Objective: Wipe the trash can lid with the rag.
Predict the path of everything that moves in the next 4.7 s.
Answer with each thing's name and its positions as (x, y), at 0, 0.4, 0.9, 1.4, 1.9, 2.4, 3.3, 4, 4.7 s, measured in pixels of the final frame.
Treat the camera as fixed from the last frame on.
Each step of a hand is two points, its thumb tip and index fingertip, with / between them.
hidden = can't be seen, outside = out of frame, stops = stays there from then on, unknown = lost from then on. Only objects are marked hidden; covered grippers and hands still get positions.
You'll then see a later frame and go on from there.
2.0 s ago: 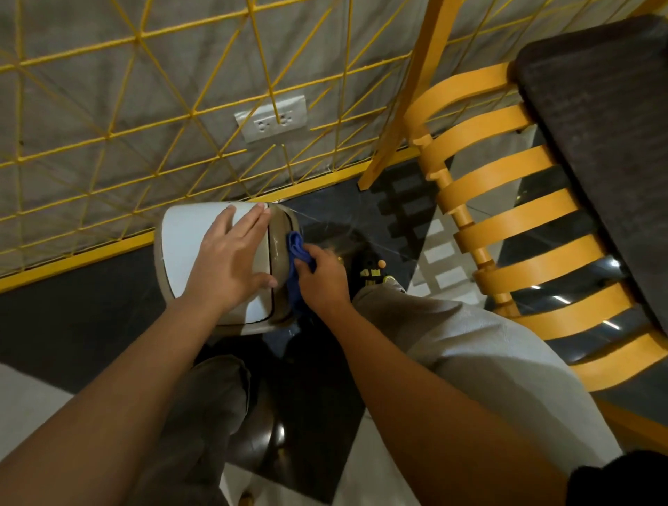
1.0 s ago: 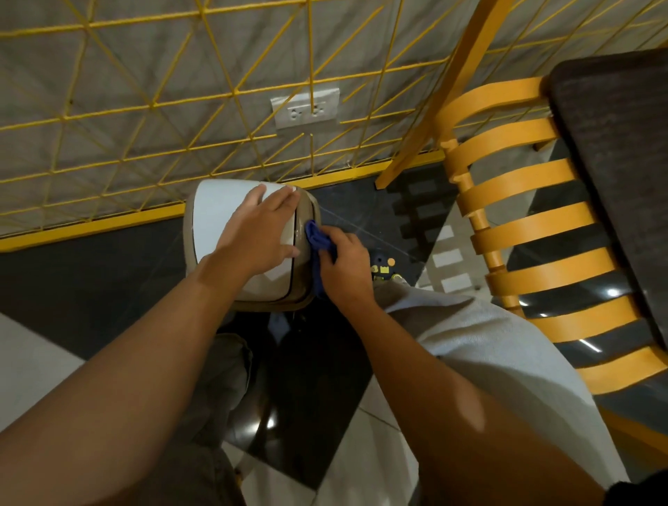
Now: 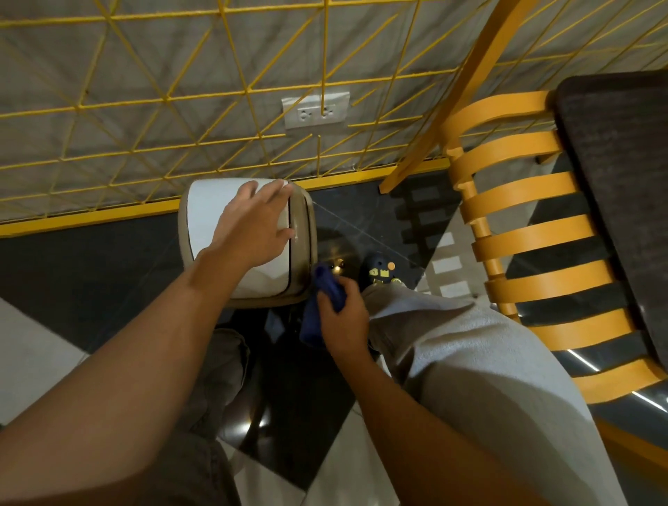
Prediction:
blue rag: (320, 303) (333, 272) (329, 273) (324, 261) (323, 255) (319, 231) (322, 247) (321, 273) (277, 313)
left hand: (294, 227)/(288, 179) (291, 214)/(285, 176) (305, 245)/(305, 238) (294, 244)/(283, 169) (296, 244)/(285, 171) (296, 244)/(286, 170) (298, 243)/(288, 170) (300, 244)/(287, 170) (297, 248)/(291, 173)
right hand: (322, 293)/(328, 277) (348, 243)/(342, 245) (330, 247)/(328, 246) (313, 238)/(315, 240) (310, 237)/(316, 236) (309, 214)/(313, 212) (311, 229)/(322, 230) (314, 257)/(318, 261) (298, 294)/(300, 299)

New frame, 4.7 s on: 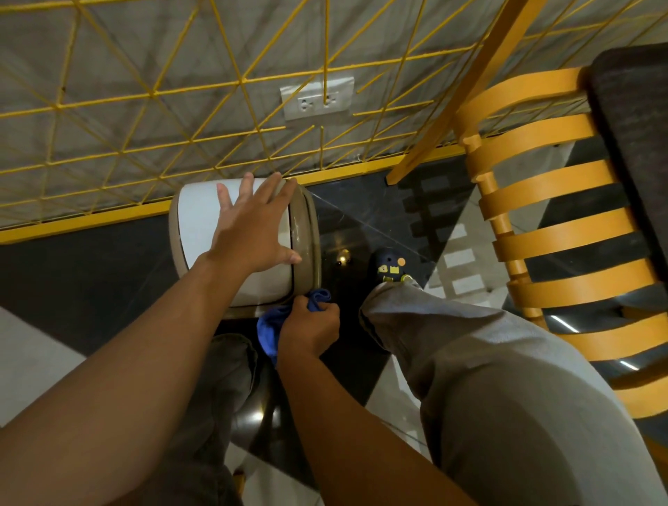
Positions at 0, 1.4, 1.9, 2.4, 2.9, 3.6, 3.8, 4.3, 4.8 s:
beige trash can with white lid: (245, 247) (244, 250) (245, 251) (245, 250) (240, 251) (246, 264) (249, 261) (241, 260) (243, 259)
blue rag: (284, 321) (306, 317) (299, 319) (324, 312) (331, 316) (299, 336) (306, 330) (269, 229) (288, 230)
left hand: (302, 252)/(292, 171) (305, 250)/(289, 170) (306, 250)/(290, 169) (304, 252)/(289, 171) (291, 274)/(299, 188) (270, 313)/(323, 260) (290, 291)/(248, 215) (302, 292)/(243, 236) (298, 296)/(240, 233)
right hand: (306, 300)/(308, 305) (295, 335)/(297, 320) (294, 336)/(290, 324) (324, 300)/(318, 289) (330, 282)/(328, 280) (301, 301)/(298, 302) (311, 299)/(309, 299) (268, 230)/(274, 207) (289, 218)/(285, 201)

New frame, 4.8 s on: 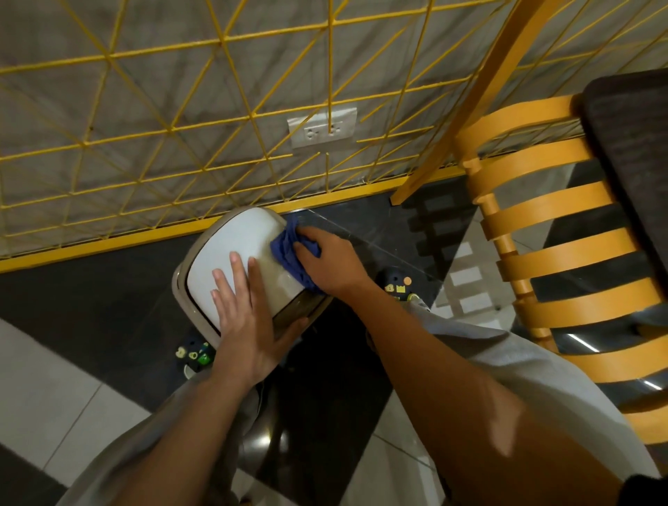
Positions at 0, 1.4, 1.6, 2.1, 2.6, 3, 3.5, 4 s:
beige trash can with white lid: (252, 282) (220, 280) (230, 273) stops
blue rag: (295, 254) (319, 306) (327, 294) (280, 239) (326, 305) (311, 322) (302, 266) (310, 317)
left hand: (305, 317)/(250, 257) (268, 331)/(222, 247) (284, 319)/(235, 240) stops
right hand: (296, 242)/(292, 226) (332, 276)/(318, 281) (345, 256)/(312, 263) (270, 238)/(277, 209) (323, 282)/(320, 285) (300, 302)/(289, 307) (293, 247)/(294, 256) (303, 306)/(292, 292)

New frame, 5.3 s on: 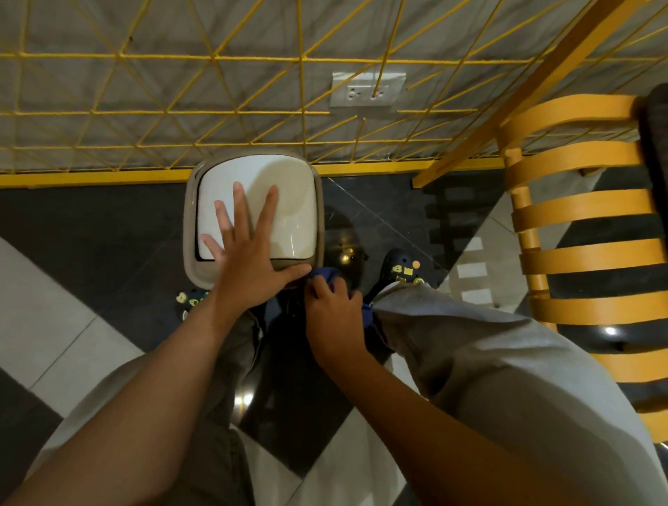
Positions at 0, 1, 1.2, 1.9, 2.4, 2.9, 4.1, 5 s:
beige trash can with white lid: (255, 217) (271, 215) (273, 215) (272, 216) (272, 217) (272, 215) (268, 208) (272, 229)
blue rag: (332, 287) (365, 268) (365, 262) (357, 273) (348, 278) (362, 268) (378, 233) (341, 298)
left hand: (312, 267)/(272, 185) (335, 230)/(333, 179) (339, 231)/(330, 190) (331, 233)/(328, 192) (331, 234)/(330, 192) (332, 234)/(332, 193) (328, 223)/(329, 189) (334, 288)/(310, 201)
right hand: (308, 307)/(306, 285) (347, 279)/(350, 252) (342, 275)/(343, 253) (329, 288)/(328, 270) (324, 291)/(325, 270) (335, 283)/(336, 268) (354, 255)/(347, 237) (340, 279)/(330, 276)

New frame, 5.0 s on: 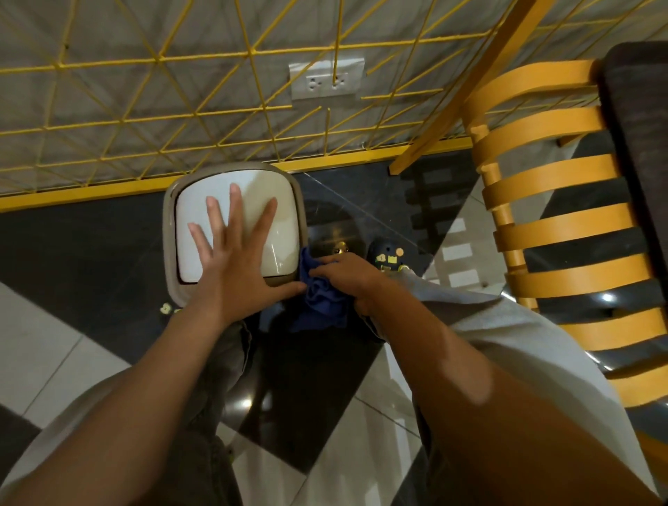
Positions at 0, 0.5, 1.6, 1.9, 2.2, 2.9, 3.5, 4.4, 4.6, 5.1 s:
beige trash can with white lid: (236, 232) (235, 233) (232, 234) (223, 243) (220, 243) (218, 226) (216, 224) (211, 224) stops
blue rag: (318, 294) (313, 236) (307, 305) (302, 297) (305, 222) (298, 273) (301, 264) (268, 190) (262, 179) (302, 266)
left hand: (306, 285)/(273, 199) (303, 282)/(271, 207) (286, 297)/(279, 205) (265, 304)/(192, 210) (261, 294)/(174, 235) (204, 290)/(179, 190) (284, 245)/(254, 177) (262, 267)/(246, 198) (262, 261)/(242, 200) (263, 264)/(248, 189)
right hand: (315, 275)/(305, 273) (308, 221)/(297, 226) (300, 289)/(296, 295) (297, 275)/(290, 276) (296, 205)/(285, 180) (289, 255)/(288, 234) (299, 244)/(285, 235) (254, 159)/(246, 168) (247, 147)/(244, 170) (295, 236)/(283, 238)

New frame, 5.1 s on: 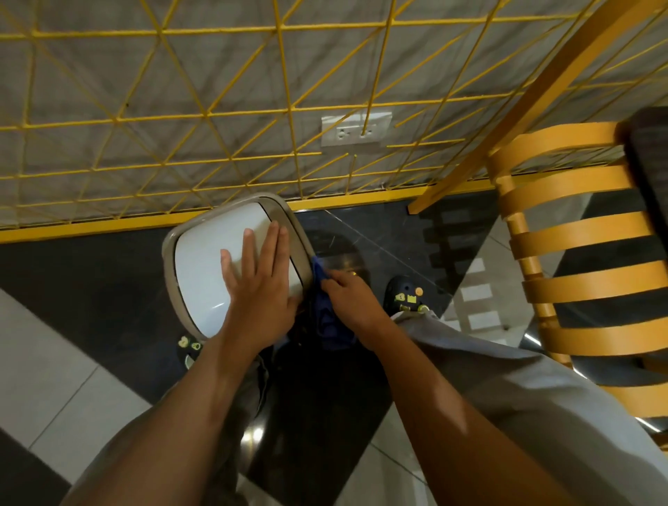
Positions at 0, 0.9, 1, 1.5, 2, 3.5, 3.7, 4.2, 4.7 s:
beige trash can with white lid: (239, 266) (259, 271) (259, 271) (258, 270) (260, 269) (263, 255) stops
blue rag: (329, 310) (336, 287) (337, 271) (338, 305) (347, 294) (338, 343) (362, 323) (355, 325) (371, 285)
left hand: (290, 306)/(280, 234) (318, 318)/(311, 254) (318, 314)/(309, 255) (318, 318)/(310, 254) (325, 305)/(312, 244) (328, 272)/(313, 214) (329, 272)/(311, 213) (331, 272)/(312, 214) (329, 278)/(309, 218)
right hand: (323, 280)/(310, 280) (332, 262)/(328, 274) (331, 242)/(331, 257) (332, 277)/(333, 289) (339, 273)/(325, 277) (285, 337)/(286, 315) (321, 331)/(321, 308) (315, 336)/(314, 308) (338, 292)/(333, 266)

